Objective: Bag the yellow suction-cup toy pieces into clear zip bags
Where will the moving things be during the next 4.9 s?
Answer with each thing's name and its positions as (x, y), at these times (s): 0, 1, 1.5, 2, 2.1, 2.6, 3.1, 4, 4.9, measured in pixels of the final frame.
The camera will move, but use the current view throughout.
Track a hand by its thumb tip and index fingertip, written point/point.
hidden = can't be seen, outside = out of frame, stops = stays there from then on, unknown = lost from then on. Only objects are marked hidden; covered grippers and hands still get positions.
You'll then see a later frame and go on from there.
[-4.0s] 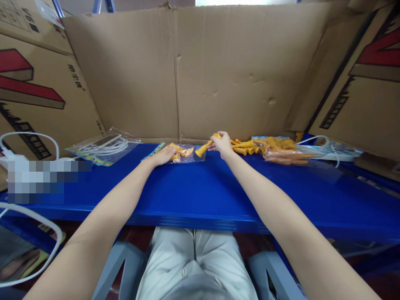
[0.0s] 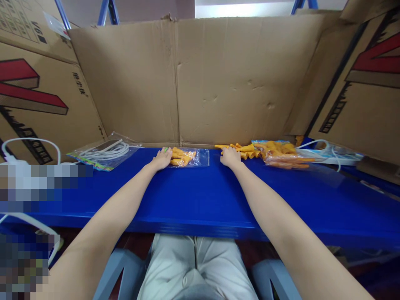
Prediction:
yellow suction-cup toy: (224, 148) (211, 154) (212, 158) (203, 157) (202, 157) (201, 161) (195, 161) hidden hidden
right hand: (222, 156)/(223, 152) (207, 158)/(204, 150) (220, 160)/(215, 158) (209, 159)/(205, 157) (208, 160)/(204, 158) (203, 163)/(200, 161) (195, 159)/(191, 157) (196, 160)/(197, 160) (203, 167)/(202, 167)

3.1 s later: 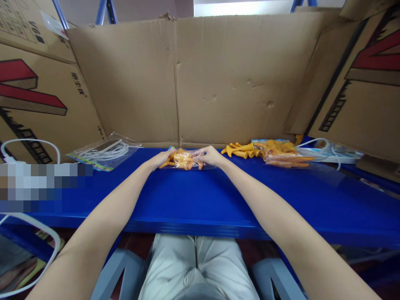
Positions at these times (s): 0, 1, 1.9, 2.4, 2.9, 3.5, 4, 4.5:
clear zip bag with colorful header: (186, 159) (187, 159) (189, 159) (187, 157) (183, 161) (193, 164) (199, 169) (196, 171)
right hand: (195, 159)/(191, 157) (195, 159)/(197, 159) (203, 166)/(202, 167) (200, 146)/(200, 153) (206, 152)/(207, 155) unknown

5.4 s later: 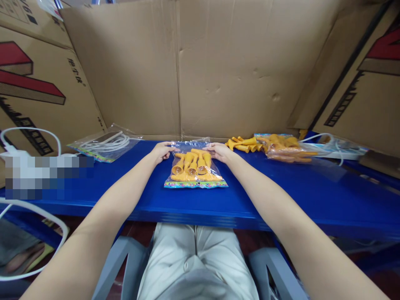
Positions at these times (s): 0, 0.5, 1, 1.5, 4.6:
clear zip bag with colorful header: (194, 165) (194, 167) (193, 167) (186, 170) (290, 140)
left hand: (176, 149)/(176, 145) (173, 150)/(176, 150) (170, 150)/(175, 153) (171, 147)/(176, 150) (171, 144)/(176, 146)
right hand: (207, 149)/(207, 145) (210, 151)/(208, 150) (212, 150)/(209, 152) (200, 154)/(203, 152) (288, 138)/(314, 122)

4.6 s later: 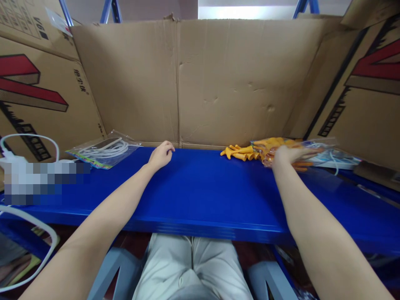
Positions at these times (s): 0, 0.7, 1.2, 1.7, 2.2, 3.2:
clear zip bag with colorful header: (104, 150) (104, 150) (104, 150) (105, 151) (125, 155) (165, 155)
left hand: (170, 150)/(175, 153) (170, 151)/(176, 153) (171, 151)/(176, 153) (140, 156)/(125, 150) (150, 161)/(144, 157) (167, 155)/(161, 162)
right hand: (284, 147)/(308, 132) (263, 153)/(265, 145) (266, 151)/(267, 145) (243, 146)/(241, 137) (225, 161)/(220, 155) (225, 161)/(222, 157)

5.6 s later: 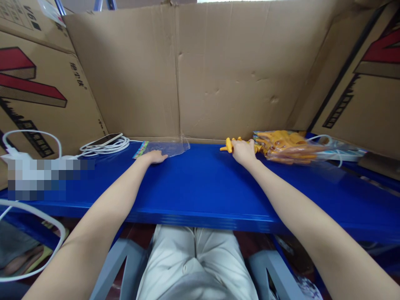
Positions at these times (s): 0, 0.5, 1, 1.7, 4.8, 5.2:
clear zip bag with colorful header: hidden (162, 149) (163, 151) (162, 152) (193, 152) (193, 152)
yellow suction-cup toy: (233, 147) (226, 158) (224, 157) (207, 151) (179, 154) (179, 154)
right hand: (234, 148)/(232, 148) (221, 159)/(222, 154) (232, 161)/(231, 157) (214, 155)/(213, 152) (216, 142)/(210, 144) (222, 150)/(223, 151)

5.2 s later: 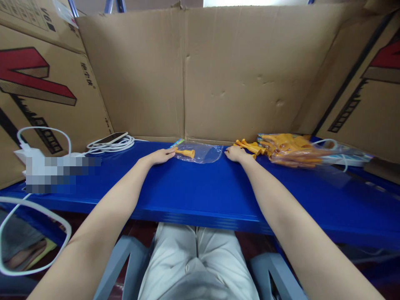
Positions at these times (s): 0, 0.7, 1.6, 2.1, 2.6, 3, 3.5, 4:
yellow suction-cup toy: (247, 154) (245, 156) (234, 155) (237, 153) (233, 153) (224, 157) (217, 160) (218, 153)
left hand: (176, 153)/(176, 150) (176, 154)/(177, 149) (183, 148)/(183, 151) (183, 153)/(183, 156) unknown
right hand: (226, 151)/(226, 152) (224, 151)/(228, 149) (233, 157)/(236, 155) (240, 150)/(242, 149) (240, 139)/(239, 143) (235, 146)/(231, 149) (222, 156)/(223, 157) (221, 156)/(222, 155)

